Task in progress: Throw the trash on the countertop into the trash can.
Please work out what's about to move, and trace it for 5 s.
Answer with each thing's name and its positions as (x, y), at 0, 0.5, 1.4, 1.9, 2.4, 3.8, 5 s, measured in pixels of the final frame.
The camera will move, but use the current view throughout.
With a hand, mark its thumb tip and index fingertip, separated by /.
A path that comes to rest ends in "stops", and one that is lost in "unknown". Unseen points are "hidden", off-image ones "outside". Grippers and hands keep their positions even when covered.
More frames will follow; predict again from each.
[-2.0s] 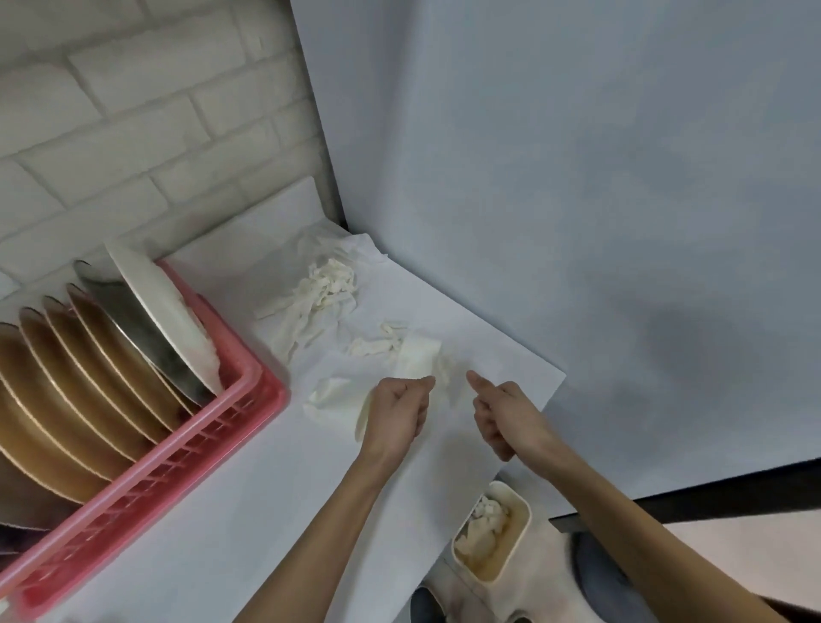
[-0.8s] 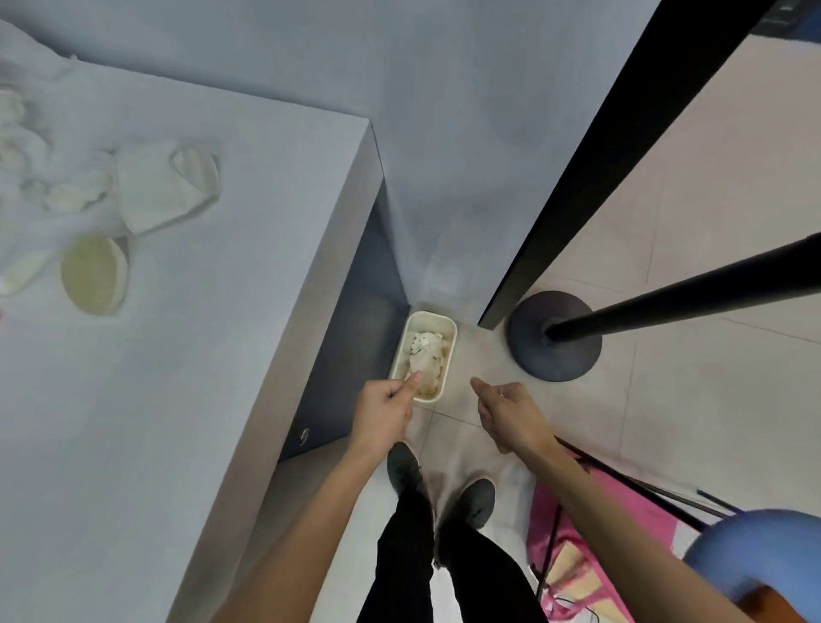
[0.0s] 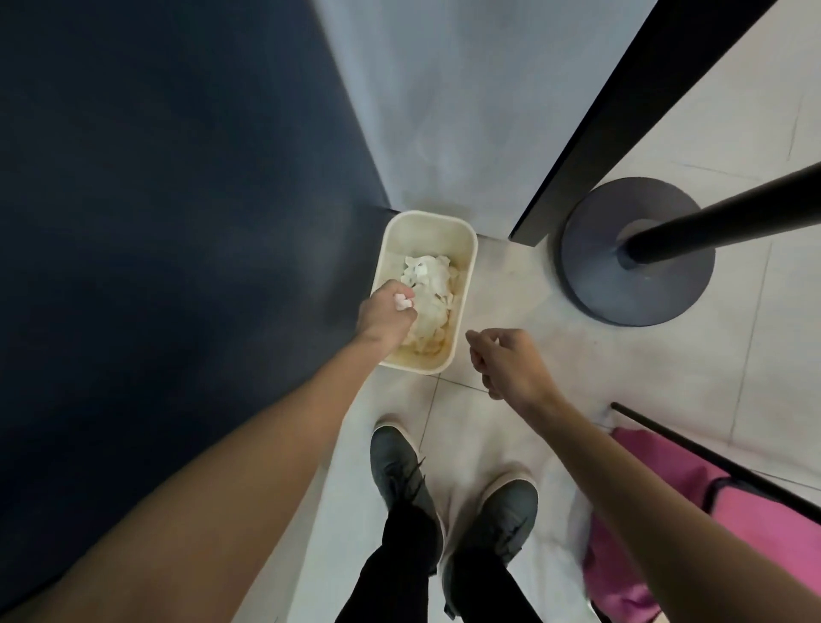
left hand: (408, 312)/(414, 298) (407, 317)/(417, 318) (380, 322)/(395, 317) (345, 338)/(388, 323) unknown
right hand: (471, 333)/(483, 366) (453, 318)/(456, 331) (432, 279)/(436, 272) (453, 344)/(404, 360) unknown

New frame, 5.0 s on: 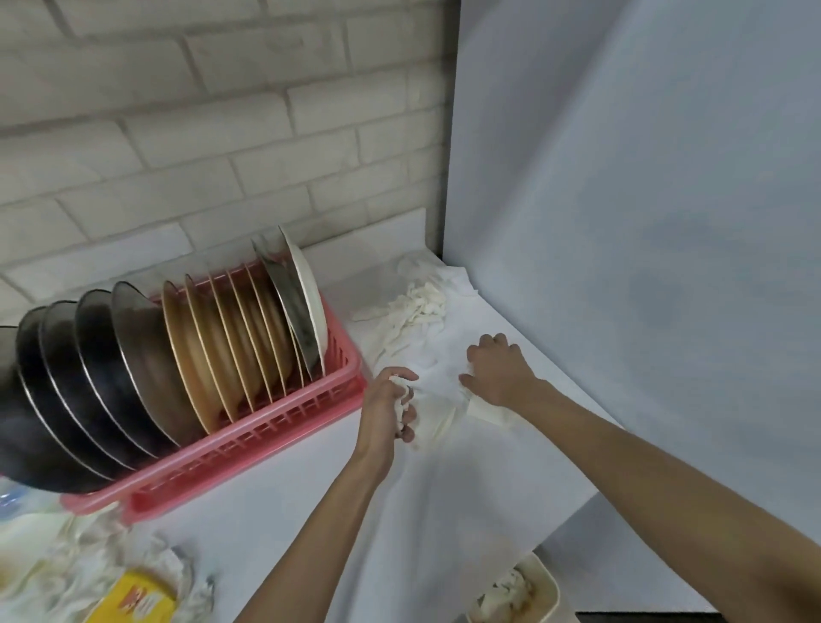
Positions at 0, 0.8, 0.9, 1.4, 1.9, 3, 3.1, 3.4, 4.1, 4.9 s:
crumpled white tissue: (404, 401) (395, 401) (396, 401) (445, 383) (508, 424) (566, 507) (584, 533) (618, 600) outside outside
crushed white paper cup: (488, 410) (488, 410) (488, 410) (502, 415) (532, 436) (601, 553) (623, 581) outside outside outside
left hand: (405, 397)/(416, 384) (416, 393)/(405, 415) (417, 393)/(408, 416) (456, 384)/(472, 386) (513, 431)/(517, 425) (586, 522)/(589, 534) (587, 528)/(586, 539) (622, 585)/(609, 591) (590, 621)/outside (523, 605)/outside
right hand: (463, 373)/(476, 362) (480, 391)/(483, 379) (484, 386)/(481, 376) (500, 454)/(509, 384) (529, 478)/(528, 404) (582, 596)/(593, 496) outside/(616, 523) outside/(682, 612) outside outside

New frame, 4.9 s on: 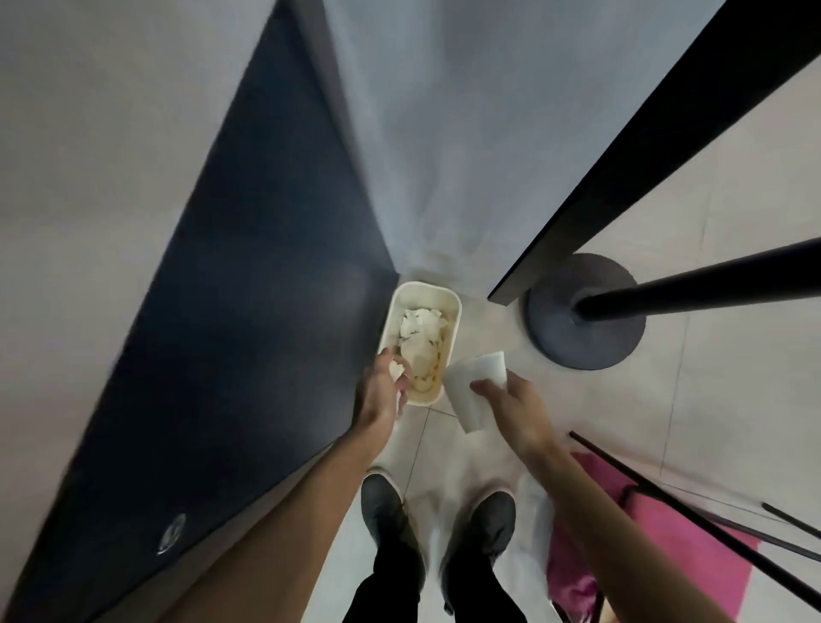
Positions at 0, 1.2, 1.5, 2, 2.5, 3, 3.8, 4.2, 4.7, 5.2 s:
crushed white paper cup: (473, 389) (419, 330) (416, 321) (423, 337) stops
left hand: (395, 350)/(407, 374) (370, 379)/(376, 343) (370, 377)/(376, 344) (398, 375)/(407, 361) (360, 508)/(411, 492) unknown
right hand: (474, 381)/(473, 377) (425, 328)/(436, 312) (417, 315)/(432, 296) (453, 348)/(446, 353) (521, 499)/(479, 496) unknown

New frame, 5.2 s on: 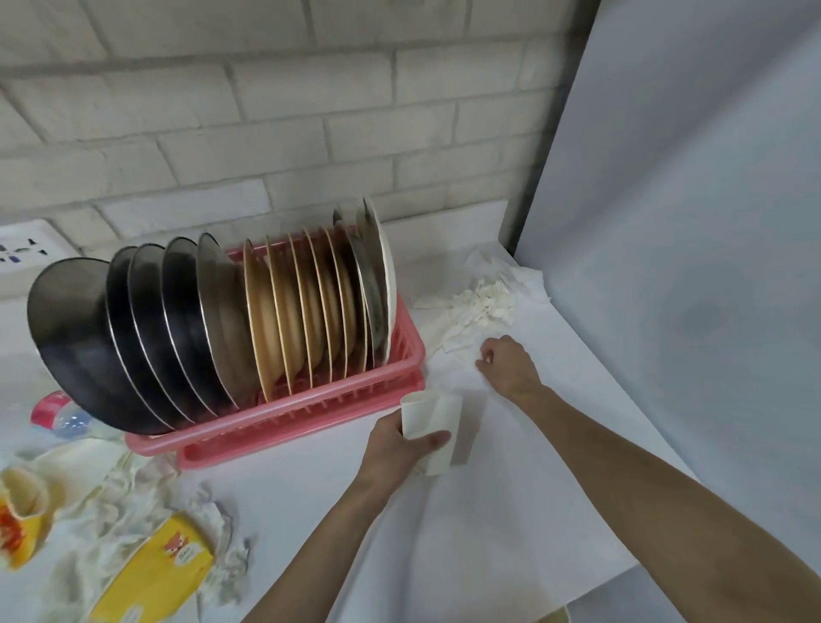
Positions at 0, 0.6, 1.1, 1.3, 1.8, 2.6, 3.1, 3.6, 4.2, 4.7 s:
white paper cup: (431, 428) (436, 435) (451, 449) (461, 455) (505, 503) outside outside outside outside outside
thin translucent tissue sheet: (472, 353) (537, 384) (540, 451) (554, 452) (607, 540) outside outside outside outside (523, 606)
left hand: (447, 435)/(433, 410) (452, 442)/(442, 422) (470, 460)/(461, 435) (478, 466)/(471, 444) (523, 518)/(520, 495) outside outside outside/(507, 622) (499, 618)/(508, 599) outside/(499, 588)
right hand: (478, 361)/(484, 361) (573, 381)/(571, 379) (573, 447)/(593, 474) (573, 449)/(606, 486) (610, 523)/(598, 528) outside outside outside outside (535, 602)/(544, 604)

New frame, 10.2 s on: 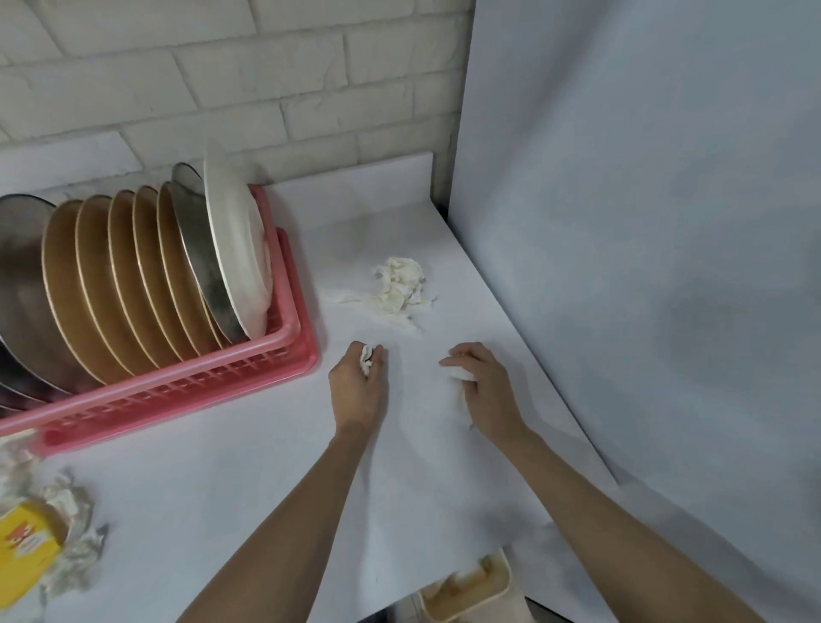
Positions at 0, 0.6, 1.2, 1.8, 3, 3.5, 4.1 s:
white tissue strip: (367, 358) (369, 359) (371, 359) (373, 357) hidden outside hidden
thin white tissue piece: (464, 392) (478, 368) hidden hidden hidden hidden hidden
left hand: (376, 347)/(369, 372) (378, 346)/(367, 374) (380, 346)/(370, 376) (377, 345)/(375, 379) outside outside (453, 615)/(448, 622)
right hand: (477, 386)/(445, 364) (463, 387)/(466, 377) (469, 348)/(491, 373) (455, 344)/(484, 383) outside outside outside

